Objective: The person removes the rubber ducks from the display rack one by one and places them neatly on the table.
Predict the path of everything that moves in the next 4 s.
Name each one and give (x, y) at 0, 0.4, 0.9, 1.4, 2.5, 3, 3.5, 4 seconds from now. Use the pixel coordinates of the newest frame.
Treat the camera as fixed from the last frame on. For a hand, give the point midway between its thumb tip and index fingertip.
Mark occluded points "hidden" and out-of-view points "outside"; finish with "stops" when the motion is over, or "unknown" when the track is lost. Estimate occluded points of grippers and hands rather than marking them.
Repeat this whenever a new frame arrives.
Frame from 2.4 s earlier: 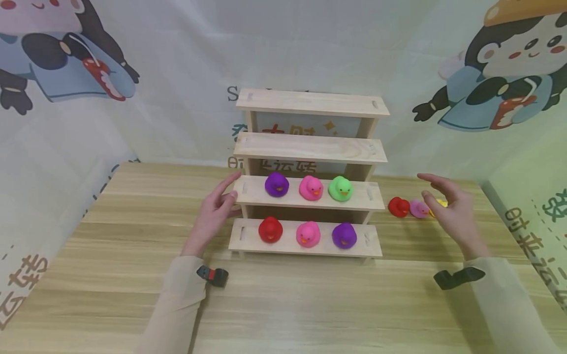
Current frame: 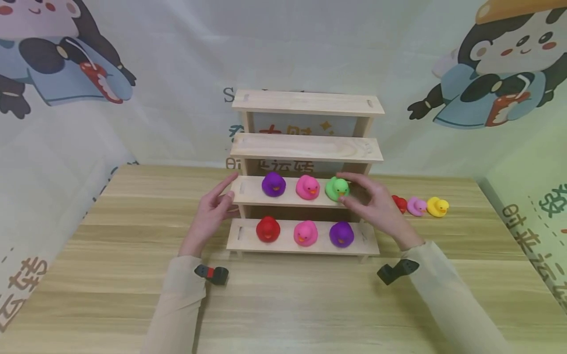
green rubber duck: (337, 189) (342, 191) (360, 184) (377, 181) (408, 196) (405, 209) (403, 222) (403, 226)
right hand: (328, 187) (333, 187) (349, 181) (366, 178) (395, 193) (393, 206) (390, 217) (390, 221)

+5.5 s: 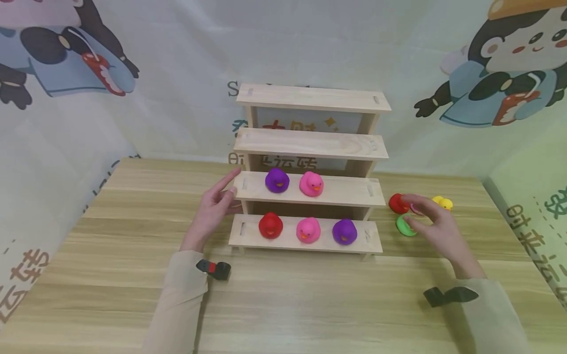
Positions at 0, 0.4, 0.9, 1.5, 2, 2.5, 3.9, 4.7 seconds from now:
bright pink rubber duck: (311, 184) (311, 184) (311, 184) (311, 184) (311, 184) (311, 184) (322, 189) (345, 190)
right hand: (387, 205) (377, 196) (366, 186) (347, 180) (331, 180) (313, 177) (316, 184) (339, 185)

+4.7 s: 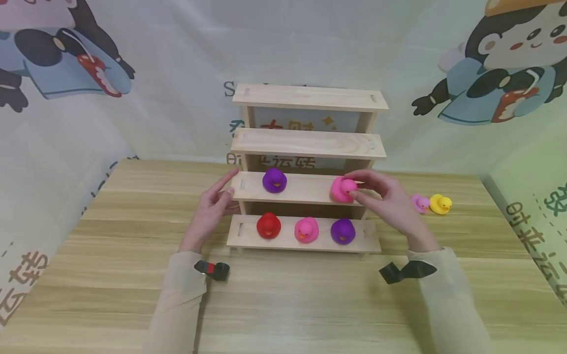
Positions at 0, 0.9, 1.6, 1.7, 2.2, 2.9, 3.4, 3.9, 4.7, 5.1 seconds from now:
bright pink rubber duck: (344, 190) (376, 193) (404, 197) (408, 196) (428, 199) (441, 207) (437, 216) (430, 223) stops
right hand: (337, 185) (368, 188) (395, 193) (399, 193) (417, 194) (431, 202) (424, 211) (418, 217) (417, 217) (419, 209)

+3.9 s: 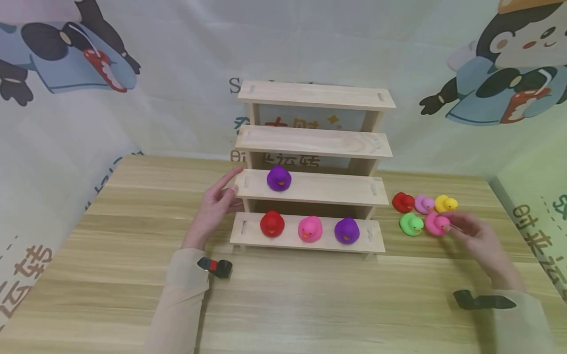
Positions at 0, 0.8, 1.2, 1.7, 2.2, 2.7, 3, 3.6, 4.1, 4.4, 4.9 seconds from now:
right hand: (423, 218) (422, 218) (424, 210) (412, 199) (385, 188) (353, 180) (339, 178) (308, 178) (283, 171) (276, 171) (273, 177)

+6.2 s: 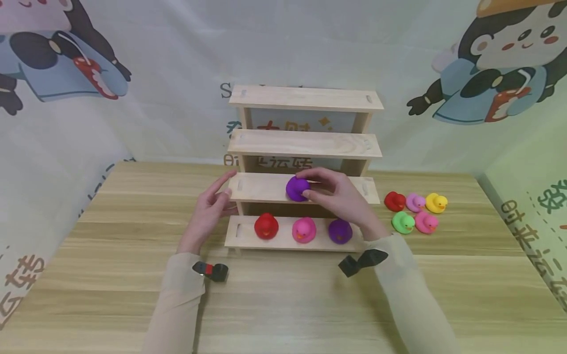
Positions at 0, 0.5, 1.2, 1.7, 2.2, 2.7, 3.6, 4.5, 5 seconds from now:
purple rubber duck: (298, 189) (312, 191) (337, 193) (358, 200) (382, 208) (402, 210) (438, 214) (457, 219) (452, 222)
right hand: (292, 185) (307, 187) (331, 189) (351, 195) (373, 202) (392, 204) (426, 208) (442, 213) (438, 215)

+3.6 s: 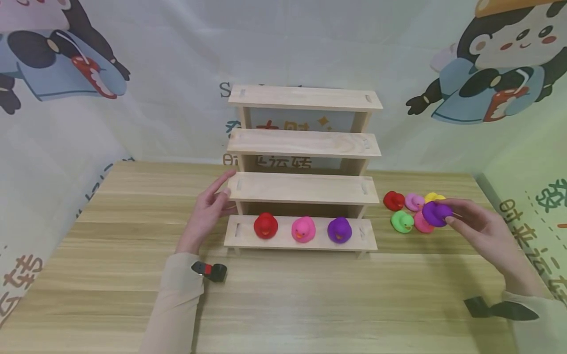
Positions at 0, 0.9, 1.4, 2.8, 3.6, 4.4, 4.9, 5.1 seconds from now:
purple rubber duck: (437, 213) (456, 218) (451, 221) (446, 221) stops
left hand: (229, 179) (229, 179) (229, 179) (216, 188) (221, 216) (239, 226) stops
right hand: (425, 207) (441, 212) (437, 215) (419, 207) (382, 215) (345, 224) (328, 225) (327, 226)

